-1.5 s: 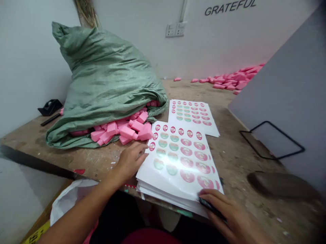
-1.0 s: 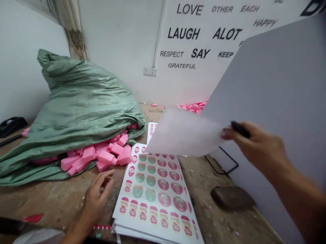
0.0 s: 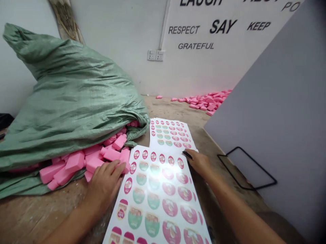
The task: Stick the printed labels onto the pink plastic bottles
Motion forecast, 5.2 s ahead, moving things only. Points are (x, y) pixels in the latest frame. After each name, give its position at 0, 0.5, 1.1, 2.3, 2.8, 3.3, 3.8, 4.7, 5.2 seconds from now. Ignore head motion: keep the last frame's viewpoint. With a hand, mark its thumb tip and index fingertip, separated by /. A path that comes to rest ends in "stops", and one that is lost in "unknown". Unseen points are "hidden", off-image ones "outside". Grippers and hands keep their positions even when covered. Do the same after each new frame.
black craft knife: (187, 155) (203, 180) outside outside outside outside outside outside outside
pink plastic bottle: hidden hidden (143, 228) (143, 227) (143, 225) (147, 240) outside outside outside
left hand: (119, 175)/(125, 165) (121, 170)/(124, 159) (149, 225)/(146, 203) (147, 220)/(146, 205) (141, 207)/(146, 204) (145, 213)/(150, 209) (145, 214)/(159, 217) outside/(162, 238) outside
right hand: (184, 156)/(184, 152) (196, 179)/(193, 172) outside outside (165, 243)/outside outside outside outside (172, 239)/(175, 235)

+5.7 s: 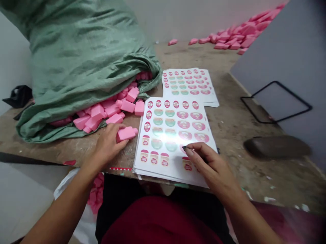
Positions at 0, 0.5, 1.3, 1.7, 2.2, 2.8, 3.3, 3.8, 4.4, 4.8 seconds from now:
black craft knife: (190, 150) (180, 145) (189, 161) (190, 162) (187, 161) hidden hidden (188, 153) (178, 147) (172, 145)
pink plastic bottle: (126, 134) (157, 145) (163, 142) (163, 143) (163, 143) (170, 151) (173, 156) (168, 164) hidden hidden
pink plastic bottle: (115, 119) (115, 119) (115, 119) (115, 119) (115, 119) (115, 119) (115, 119) (115, 119) (116, 120) (146, 142)
pink and cream label: (165, 160) (165, 160) (165, 160) (165, 160) (174, 162) (182, 157) (177, 154) (172, 161) hidden hidden
left hand: (130, 139)/(128, 129) (164, 141)/(162, 132) (169, 139)/(165, 133) (169, 139)/(165, 133) (168, 139)/(164, 133) (162, 131)/(170, 133) (169, 137)/(174, 136) (185, 174)/(174, 146) (114, 128)/(112, 118) (141, 143)/(132, 125)
right hand: (186, 150)/(185, 152) (179, 147)/(177, 149) (182, 156)/(183, 160) (183, 158)/(184, 160) (178, 155)/(185, 161) (185, 146)/(194, 155) (181, 143)/(190, 153) (174, 152)/(181, 146) (176, 148)/(175, 149) (169, 145)/(170, 149)

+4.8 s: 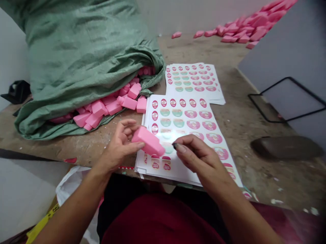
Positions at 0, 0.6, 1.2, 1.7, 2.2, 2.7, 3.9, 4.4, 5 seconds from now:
black craft knife: (176, 146) (184, 161) (184, 162) (181, 162) hidden hidden (181, 151) (178, 159) (176, 159)
pink plastic bottle: (148, 142) (157, 140) (159, 141) (159, 141) (161, 147) (170, 155) hidden hidden hidden
pink plastic bottle: hidden hidden hidden hidden hidden hidden hidden (131, 133) (151, 137)
pink and cream label: (167, 163) (167, 163) (167, 163) (166, 164) (175, 157) (174, 155) hidden hidden hidden
left hand: (143, 143)/(133, 124) (160, 132)/(161, 129) (163, 133)/(163, 130) (161, 133)/(161, 130) (165, 134)/(163, 130) (163, 134)/(171, 135) (99, 122)/(96, 118) (128, 129)/(131, 124) (158, 137)/(155, 127)
right hand: (174, 146)/(174, 150) (178, 159)/(177, 159) (176, 158)/(178, 161) (173, 156)/(177, 161) (181, 149)/(192, 157) (179, 145)/(187, 153) (176, 153)/(174, 153) (171, 157)/(170, 157) (169, 156)/(170, 158)

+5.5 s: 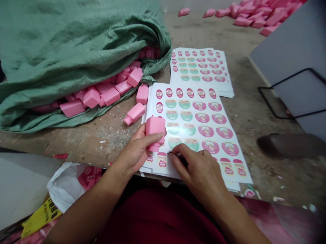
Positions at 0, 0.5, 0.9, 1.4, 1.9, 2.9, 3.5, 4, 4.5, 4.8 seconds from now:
printed label sheet: (194, 129) (194, 129) (200, 129) (205, 128) (205, 128) (201, 134) (200, 130) (195, 128) stops
black craft knife: (180, 157) (178, 158) hidden hidden hidden (185, 146) (187, 144) (180, 141) stops
pink plastic bottle: (155, 132) (155, 132) (155, 133) (169, 145) (170, 149) hidden hidden hidden hidden hidden
pink plastic bottle: (135, 113) (135, 113) (135, 113) (135, 113) (135, 113) (135, 114) (151, 118) (162, 112) (159, 116) (158, 116)
pink and cream label: (162, 160) (162, 161) (174, 153) (178, 150) (177, 148) hidden hidden hidden hidden hidden
left hand: (165, 134)/(160, 122) (161, 129)/(160, 119) (163, 130)/(160, 119) (162, 123)/(172, 126) (184, 148)/(177, 132) (136, 127)/(137, 114) (158, 113)/(157, 111) (165, 104)/(165, 104) (165, 115)/(164, 109) (163, 114)/(163, 110)
right hand: (173, 153)/(174, 155) (169, 152)/(174, 157) (180, 150)/(191, 160) (184, 138)/(193, 150) (181, 138)/(189, 148) (178, 143)/(176, 146) (178, 140)/(179, 141) (175, 137)/(175, 140) (173, 135)/(174, 140) (172, 136)/(173, 139)

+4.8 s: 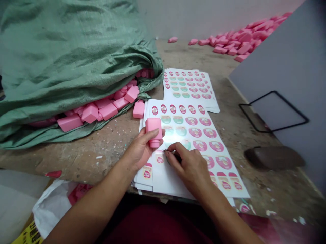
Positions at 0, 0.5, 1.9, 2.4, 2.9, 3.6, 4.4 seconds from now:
printed label sheet: (188, 142) (188, 142) (188, 142) (188, 142) (184, 145) (181, 143) (181, 143)
black craft knife: (175, 155) (171, 153) (197, 155) (220, 167) (239, 178) (226, 171) (212, 178)
pink plastic bottle: (154, 131) (155, 132) (170, 163) (65, 239) hidden hidden hidden
pink plastic bottle: (90, 113) (90, 113) (90, 113) (90, 113) (89, 112) (191, 154) (185, 150)
pink and cream label: (160, 157) (159, 158) (174, 163) hidden hidden hidden hidden
left hand: (158, 130)/(158, 126) (158, 128)/(159, 126) (182, 166)/(175, 148) (79, 197)/(87, 169) (92, 121)/(93, 108) (205, 157)/(196, 143) (200, 153)/(190, 143)
right hand: (167, 151)/(169, 154) (164, 149)/(170, 155) (179, 150)/(186, 147) unknown

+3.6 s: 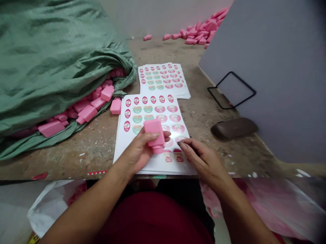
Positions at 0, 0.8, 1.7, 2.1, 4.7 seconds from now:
black craft knife: (184, 144) (177, 153) (177, 153) hidden (196, 152)
left hand: (158, 134)/(157, 126) (159, 133)/(156, 127) (156, 131)/(155, 126) (155, 129)/(155, 127) (94, 114)/(85, 104)
right hand: (178, 147)/(176, 149) (172, 150)/(172, 152) (171, 150)/(172, 152) (173, 143)/(181, 151) (194, 151)/(192, 155)

